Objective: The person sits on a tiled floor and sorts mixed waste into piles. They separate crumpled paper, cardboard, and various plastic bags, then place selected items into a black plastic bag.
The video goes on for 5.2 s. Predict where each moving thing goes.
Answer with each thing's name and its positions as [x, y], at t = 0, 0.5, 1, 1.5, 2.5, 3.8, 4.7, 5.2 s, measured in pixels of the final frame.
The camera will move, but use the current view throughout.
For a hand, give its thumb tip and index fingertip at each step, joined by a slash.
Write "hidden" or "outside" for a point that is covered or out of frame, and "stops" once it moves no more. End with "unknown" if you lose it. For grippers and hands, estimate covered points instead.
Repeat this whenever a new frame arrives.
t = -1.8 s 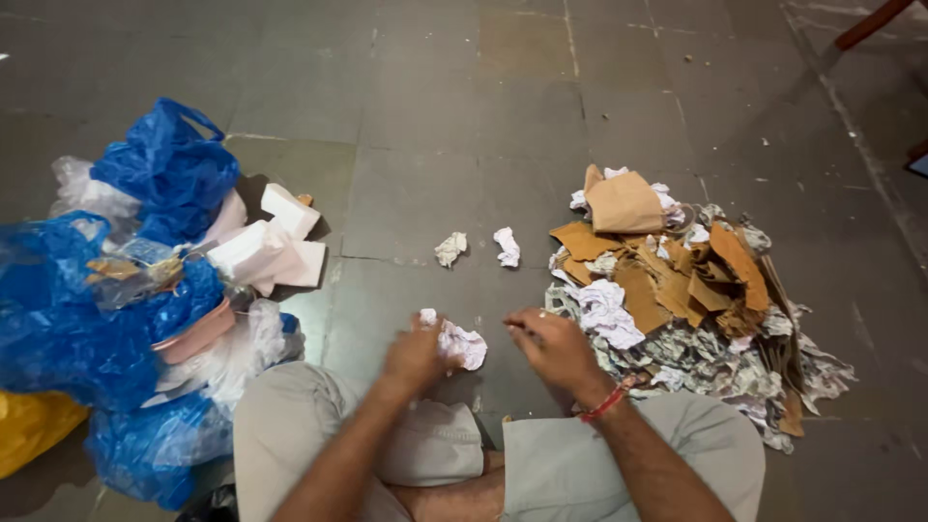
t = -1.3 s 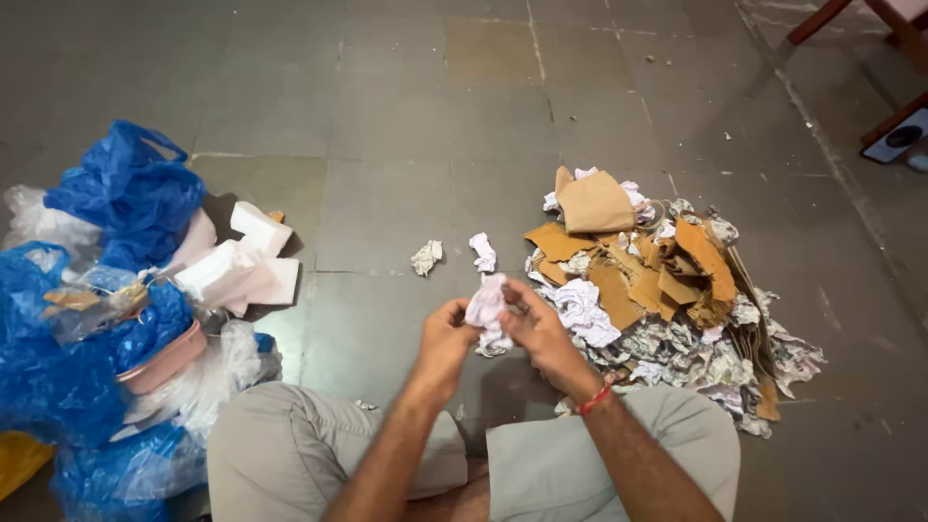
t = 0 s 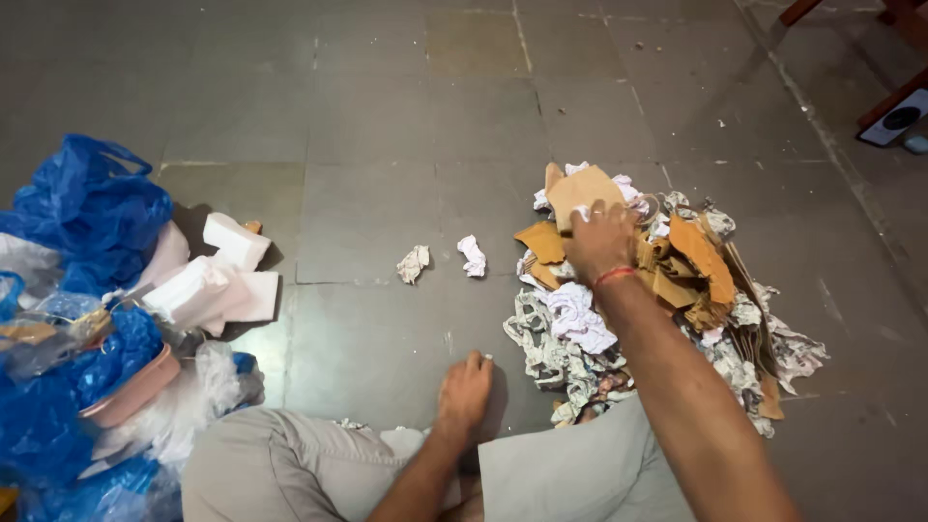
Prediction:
small crumpled grey paper: [413, 264] [413, 264] [416, 262] [430, 288] [495, 222] stops
small crumpled white paper: [471, 257] [471, 257] [471, 257] [471, 257] [467, 258] hidden [501, 237] [501, 237]
tiny grey paper scrap: [486, 357] [508, 299] hidden hidden hidden hidden hidden hidden
yellow plastic bag: outside outside outside outside outside outside outside [86, 367]
blue plastic bag: [36, 428] [36, 428] [36, 428] [36, 428] [36, 428] [36, 428] [20, 437] [184, 365]
blue plastic bag: outside outside outside outside outside outside outside [143, 247]
crumpled blue plastic bag: [113, 355] [113, 355] [113, 355] [113, 355] [113, 355] [113, 355] [113, 355] [253, 331]
white foam pieces: [218, 281] [218, 281] [218, 281] [218, 281] [218, 281] [218, 281] [216, 292] [262, 241]
clear wrapper with strings: [51, 331] [51, 331] [51, 331] [51, 331] [51, 331] [51, 331] [51, 331] [215, 290]
left hand: [479, 380]/[485, 365] [494, 298]/[502, 295] [432, 300]/[421, 277] [426, 306]/[425, 298] [486, 295]/[471, 270] [100, 478]/[77, 472] outside [172, 308]/[176, 289]
right hand: [571, 241]/[580, 218] [511, 314]/[511, 294] [583, 238]/[588, 233] [577, 278]/[577, 266] [620, 238]/[619, 224] [520, 289]/[518, 271] [202, 308]/[214, 251] [262, 265]/[263, 244]

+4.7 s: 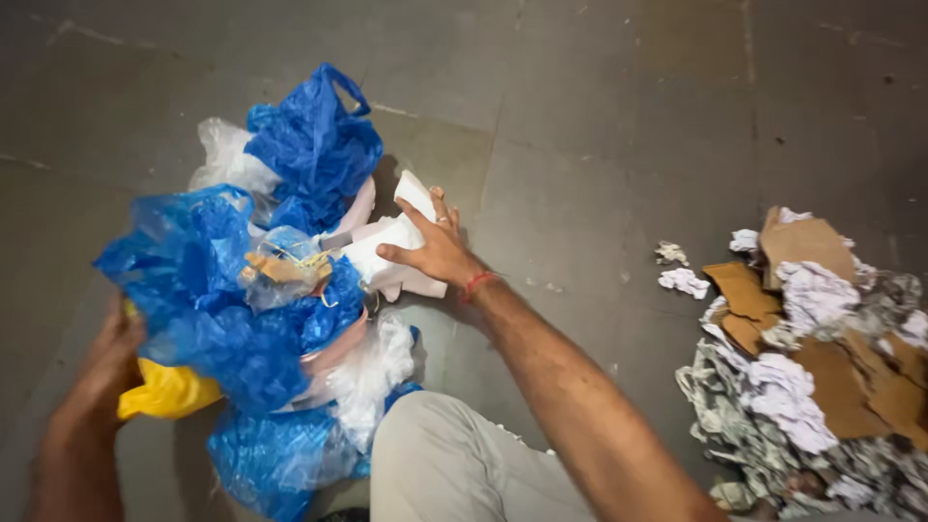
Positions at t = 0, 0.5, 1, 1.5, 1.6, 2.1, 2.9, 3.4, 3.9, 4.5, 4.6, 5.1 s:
black garbage bag: hidden hidden hidden hidden hidden hidden hidden hidden hidden [295, 505] [342, 475] [562, 365]
yellow plastic bag: [167, 389] [319, 316] [476, 271] [466, 242] [471, 243] [559, 259] [629, 344] stops
dark blue plastic bag with handles: [316, 142] [316, 142] [316, 142] [316, 142] [316, 142] [316, 142] [428, 80] [571, 185] [846, 308] stops
blue plastic bag: [225, 341] [366, 308] [510, 316] [511, 342] [528, 345] [642, 452] stops
blue plastic bag: [174, 254] [359, 188] [507, 198] [488, 220] [499, 227] [580, 287] [577, 344] stops
small blue plastic bag: hidden hidden [572, 170] [619, 195] [617, 191] [629, 166] [694, 201] stops
light blue plastic bag: [278, 457] [278, 457] [278, 457] [377, 317] [395, 309] [475, 328] [452, 349] stops
crumpled blue plastic bag: [326, 307] [432, 297] [567, 308] [567, 327] [584, 320] [649, 334] [649, 374] stops
white foam pieces: [402, 246] [451, 204] [587, 231] [600, 253] [603, 248] [635, 234] [619, 255] [658, 260] [709, 310] stops
white plastic tub: [352, 215] [352, 215] [352, 215] [352, 215] [352, 215] [352, 215] [419, 161] [477, 249] hidden hidden hidden hidden
large clear plastic bag: [373, 377] [373, 377] [373, 377] [447, 353] [454, 359] [545, 389] [532, 409] stops
clear wrapper with strings: [286, 270] [410, 247] [559, 265] [551, 283] [560, 285] [648, 315] [647, 346] stops
left hand: [149, 306]/[149, 281] [349, 246]/[351, 226] [512, 233]/[506, 218] [455, 296]/[440, 270] [459, 303]/[447, 288] [521, 331]/[486, 291] [419, 167]/[404, 133] [500, 263]/[501, 228] [379, 373]/[362, 339] [366, 511]/[409, 433] [368, 503]/[423, 416] [451, 306]/[437, 275]
right hand: [379, 256]/[398, 200] [436, 227]/[438, 204] [571, 235]/[568, 218] [580, 255]/[588, 224] [579, 253]/[592, 220] [641, 202]/[645, 197] [662, 275]/[652, 261] [663, 290]/[653, 277] [690, 409]/[687, 369] [685, 454]/[668, 407] [674, 467]/[652, 405] [734, 385]/[717, 364]

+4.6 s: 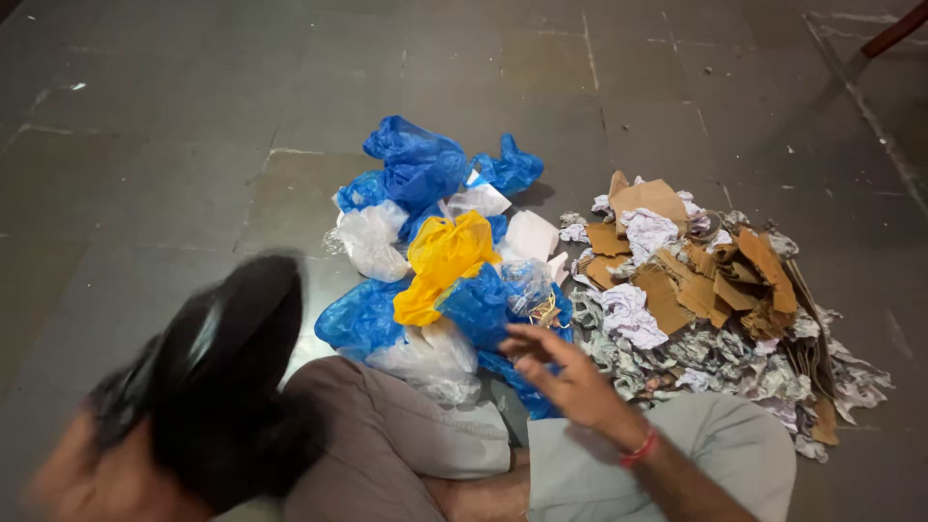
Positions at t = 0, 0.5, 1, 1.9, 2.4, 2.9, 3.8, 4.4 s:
black garbage bag: [218, 391] [409, 299] [470, 264] [442, 204] [393, 247] [399, 203] [267, 264] [318, 362]
left hand: [199, 362]/[250, 313] [278, 245]/[280, 235] [390, 291]/[389, 258] [287, 206]/[255, 177] [296, 293]/[236, 268] [220, 242]/[227, 223] [203, 316]/[133, 302] [337, 359]/[325, 315]
right hand: [520, 366]/[510, 328] [539, 285]/[526, 273] [542, 182]/[530, 181] [548, 211]/[543, 175] [486, 319]/[492, 284] [505, 236]/[517, 192] [439, 308]/[423, 297] [481, 388]/[446, 382]

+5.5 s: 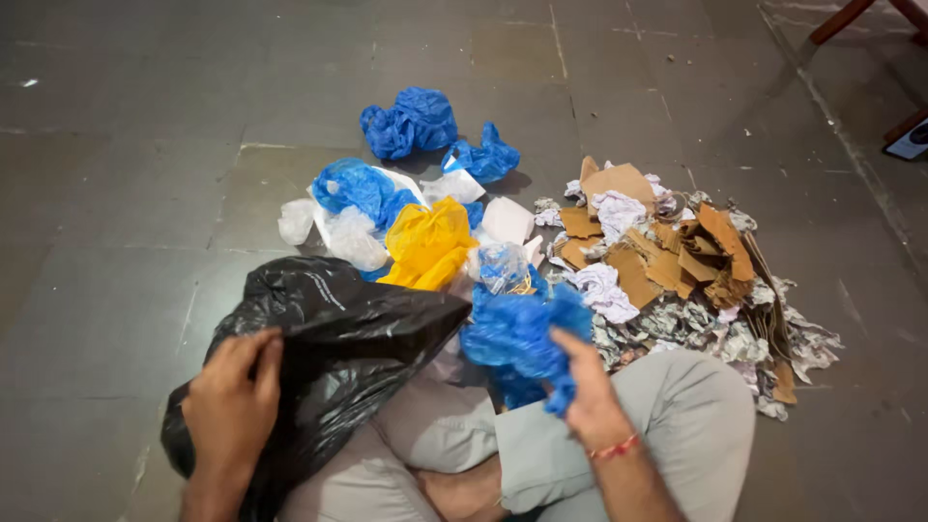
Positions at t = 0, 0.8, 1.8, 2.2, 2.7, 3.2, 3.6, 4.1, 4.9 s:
black garbage bag: [319, 370] [329, 363] [316, 354] [315, 346] [327, 336] [327, 338] [305, 331] [305, 331] [290, 336]
blue plastic bag: [525, 338] [550, 251] [454, 279] [298, 286] [306, 289] [306, 289] [306, 289] [306, 289] hidden
blue plastic bag: [528, 362] [528, 362] [528, 362] [528, 362] [528, 362] [508, 346] [532, 274] [478, 266] [267, 284]
left hand: [275, 342]/[272, 333] [300, 254]/[276, 222] [256, 289]/[279, 217] [239, 293]/[272, 214] [288, 295]/[279, 247] [304, 310]/[287, 267] [357, 321]/[330, 281] [468, 309]/[482, 292] [247, 329]/[242, 295]
right hand: [548, 319]/[530, 313] [588, 254]/[573, 220] [452, 324]/[466, 297] [330, 332]/[300, 306] [511, 347]/[546, 312] [546, 371]/[540, 355] [553, 322]/[541, 304] [500, 342]/[521, 287] [305, 336]/[293, 298]

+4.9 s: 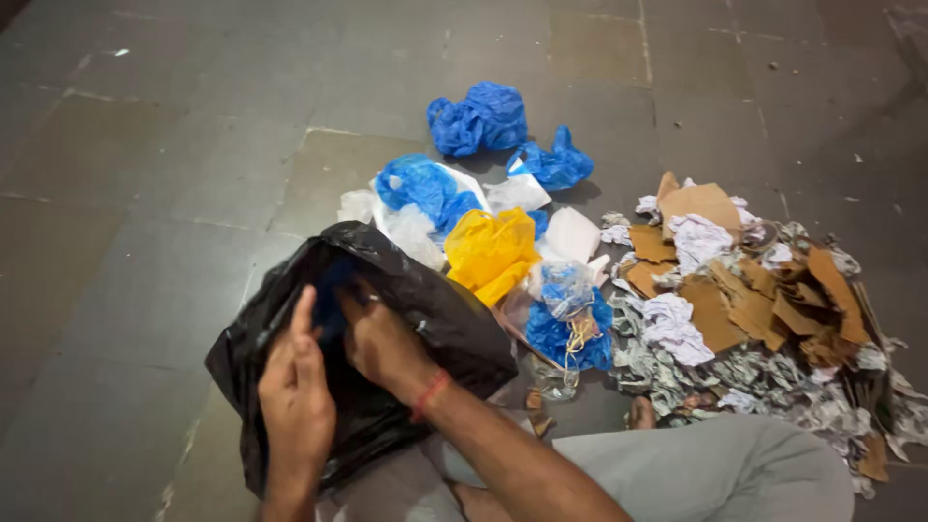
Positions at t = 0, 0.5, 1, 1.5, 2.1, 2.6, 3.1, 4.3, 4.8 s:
black garbage bag: [355, 355] [233, 340] [283, 309] [340, 294] [299, 294] [287, 287] [311, 311] [298, 289] [300, 291]
blue plastic bag: hidden hidden [278, 334] [319, 294] [270, 291] hidden hidden [312, 299] [271, 292]
blue plastic bag: [334, 290] [325, 303] [314, 318] [353, 294] [324, 293] hidden hidden [353, 307] [362, 300]
left hand: [308, 335]/[305, 295] [183, 314]/[50, 300] [232, 266]/[176, 194] [326, 322]/[303, 238] [211, 297]/[162, 276] [147, 293]/[146, 288] [256, 309]/[285, 274] [304, 246]/[265, 219] [357, 310]/[335, 286]
right hand: [356, 336]/[349, 295] [342, 357]/[326, 322] [408, 379]/[385, 366] [415, 285]/[402, 251] [414, 291]/[435, 231] [413, 295]/[403, 283] [361, 274]/[348, 236] [375, 322]/[369, 300] [393, 339]/[388, 302]

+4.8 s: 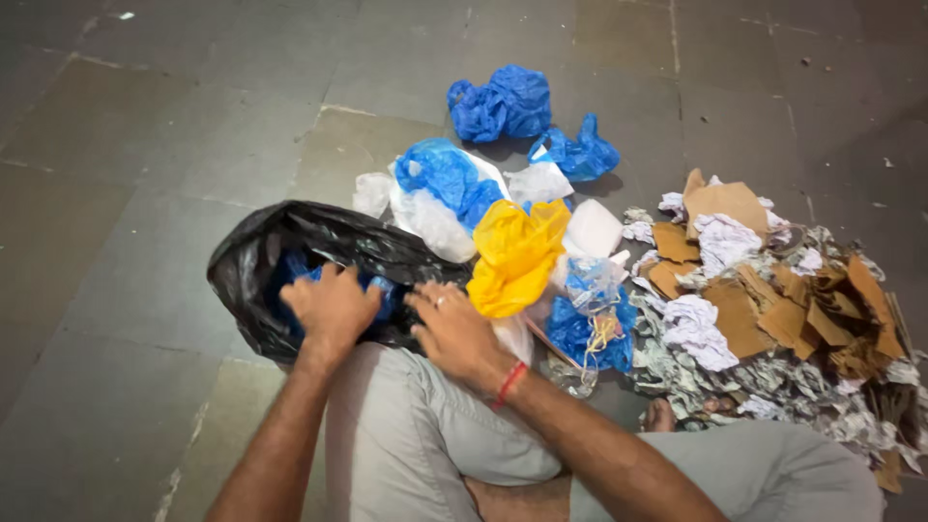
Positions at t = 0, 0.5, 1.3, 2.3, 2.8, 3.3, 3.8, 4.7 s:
black garbage bag: [319, 283] [322, 283] [333, 285] [336, 276] [345, 285] stops
yellow plastic bag: [516, 257] [546, 243] [557, 229] stops
pink plastic container: [551, 342] hidden hidden [546, 334] [571, 314] [547, 333] [551, 335] [541, 300]
blue plastic bag: [290, 283] [315, 290] stops
small translucent white plastic bag: [432, 223] [432, 223] [409, 226] [446, 219] stops
left hand: [374, 303]/[351, 279] [419, 275]/[408, 260] [436, 273]/[428, 261] [471, 270]/[472, 256] [506, 292]/[500, 273] [562, 325]/[521, 288] [566, 366]/[531, 267] [511, 349]/[509, 279]
right hand: [411, 335]/[407, 297] [490, 282]/[491, 281] [438, 252]/[440, 229] [548, 365]/[561, 347] [608, 318]/[592, 315] [572, 343]/[558, 335] [577, 345]/[591, 312] [628, 330]/[600, 306]

